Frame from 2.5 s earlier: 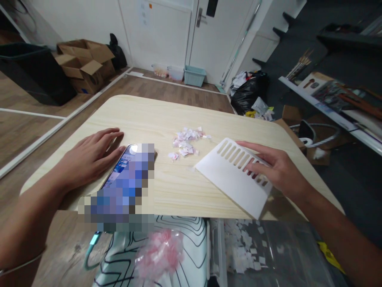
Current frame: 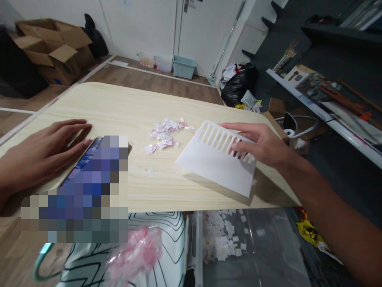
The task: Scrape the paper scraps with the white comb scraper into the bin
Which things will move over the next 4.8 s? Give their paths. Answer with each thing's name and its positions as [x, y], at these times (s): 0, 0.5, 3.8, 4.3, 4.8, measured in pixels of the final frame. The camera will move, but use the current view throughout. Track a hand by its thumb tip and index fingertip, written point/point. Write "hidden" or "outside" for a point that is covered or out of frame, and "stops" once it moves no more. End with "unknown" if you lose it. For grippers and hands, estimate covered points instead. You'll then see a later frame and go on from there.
white comb scraper: [219, 158] [196, 165] [279, 185] [281, 202] [247, 179]
small white paper scrap: [149, 171] [149, 171] [236, 195] [237, 197] hidden
right hand: [226, 146]/[213, 128] [199, 150]/[187, 137] [285, 167]/[273, 159] [288, 183]/[279, 173] [255, 169]/[251, 150]

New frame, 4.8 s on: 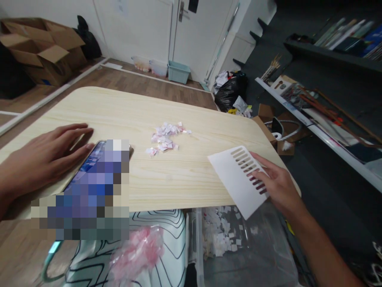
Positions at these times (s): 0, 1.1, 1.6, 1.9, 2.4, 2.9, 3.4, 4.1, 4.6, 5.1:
white comb scraper: [241, 179] [215, 201] [220, 198] [227, 198] [228, 193] [231, 190] [233, 190] [232, 189] [199, 151] [193, 148]
left hand: [86, 146]/[93, 133] [97, 144]/[104, 140] [98, 161]/[104, 143] [79, 177]/[92, 154] [61, 200]/[81, 170] [59, 208]/[79, 169] [65, 206]/[86, 166] [82, 188]/[89, 164] [73, 168]/[81, 155] [85, 147]/[85, 140]
right hand: [247, 169]/[243, 152] [217, 177]/[208, 164] [222, 177]/[216, 165] [229, 175]/[223, 165] [230, 172]/[225, 164] [233, 171]/[228, 162] [237, 171]/[232, 162] [236, 170]/[229, 161] [207, 138]/[191, 124] [201, 135]/[179, 121]

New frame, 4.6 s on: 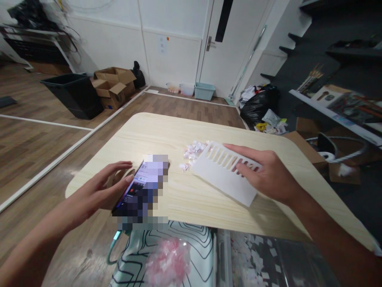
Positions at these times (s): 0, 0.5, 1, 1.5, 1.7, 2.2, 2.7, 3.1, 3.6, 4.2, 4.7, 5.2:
white comb scraper: [228, 171] [222, 169] [223, 172] [234, 187] [231, 184] [233, 187] [247, 188] [237, 184] [273, 193] [286, 205] [286, 205] [290, 214]
small pinkish paper scrap: hidden [180, 177] [185, 191] [185, 191] [185, 191] [188, 195] [199, 178] [199, 182] [227, 197] [230, 217] [238, 200] [239, 198]
left hand: [130, 176]/[132, 166] [137, 160]/[135, 153] [136, 160]/[135, 154] [136, 160]/[134, 155] [136, 160]/[134, 154] [137, 160]/[136, 153] [136, 160]/[133, 154] [137, 160]/[133, 154] [135, 161]/[133, 155] [134, 162]/[131, 153] stops
right hand: [237, 160]/[221, 145] [230, 156]/[210, 143] [232, 159]/[212, 148] [240, 171]/[222, 159] [240, 172]/[223, 159] [243, 172]/[225, 157] [253, 169]/[234, 156] [247, 171]/[227, 157] [280, 176]/[254, 165] [297, 191]/[270, 178] [301, 190]/[277, 174] [304, 201]/[279, 179]

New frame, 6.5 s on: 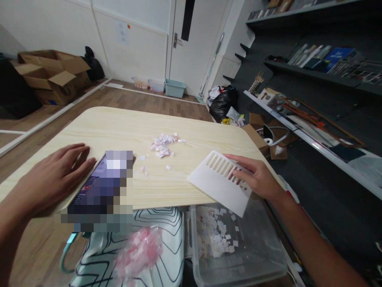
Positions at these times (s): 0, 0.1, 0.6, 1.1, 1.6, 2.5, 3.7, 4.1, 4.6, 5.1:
white comb scraper: [222, 181] [211, 175] [200, 166] [215, 167] [234, 166] [227, 163] [229, 164] [230, 164] [215, 170] [219, 169]
small white paper scrap: [168, 167] [168, 167] [174, 181] [181, 181] [181, 181] [181, 181] [181, 181] [181, 181] hidden hidden
left hand: [90, 161]/[91, 152] [92, 160]/[90, 153] [93, 159]/[92, 152] [84, 165]/[107, 161] [105, 152]/[114, 144] [111, 162]/[120, 147] [113, 160]/[119, 149] [109, 157]/[118, 149] [104, 155]/[116, 149] [102, 158]/[115, 150]
right hand: [231, 171]/[220, 157] [220, 165]/[210, 150] [204, 154]/[190, 147] [219, 157]/[210, 148] [241, 161]/[235, 148] [234, 150]/[233, 148] [235, 151]/[234, 149] [233, 149]/[232, 148] [213, 149]/[214, 151] [221, 156]/[214, 150]

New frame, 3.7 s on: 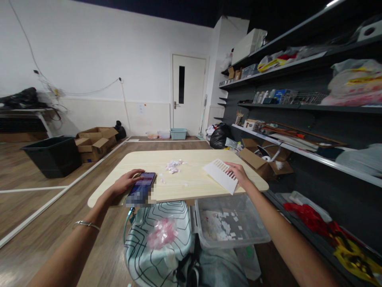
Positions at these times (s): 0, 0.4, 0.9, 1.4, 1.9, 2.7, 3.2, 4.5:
white comb scraper: [221, 175] [222, 175] [210, 179] [212, 177] [205, 178] [211, 175] [214, 172] [199, 194]
right hand: [222, 164]/[223, 164] [220, 163]/[220, 163] [205, 164]/[206, 166] [211, 167]/[206, 165] [208, 168]/[199, 163] [205, 163]/[207, 164] [211, 160]/[212, 160] [202, 181]/[193, 175]

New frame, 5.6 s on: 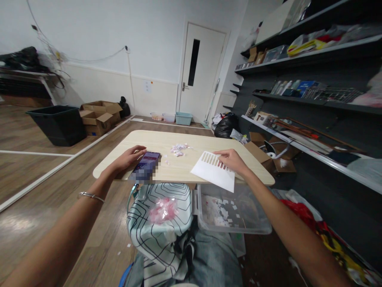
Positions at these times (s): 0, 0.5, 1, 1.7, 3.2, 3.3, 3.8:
white comb scraper: [214, 170] [216, 166] [215, 170] [207, 176] [188, 159] [188, 160] [188, 156]
right hand: [217, 160]/[209, 156] [220, 156]/[212, 152] [220, 160]/[212, 154] [213, 165]/[204, 159] [191, 152]/[181, 149] [191, 153]/[181, 150] [192, 147]/[184, 143]

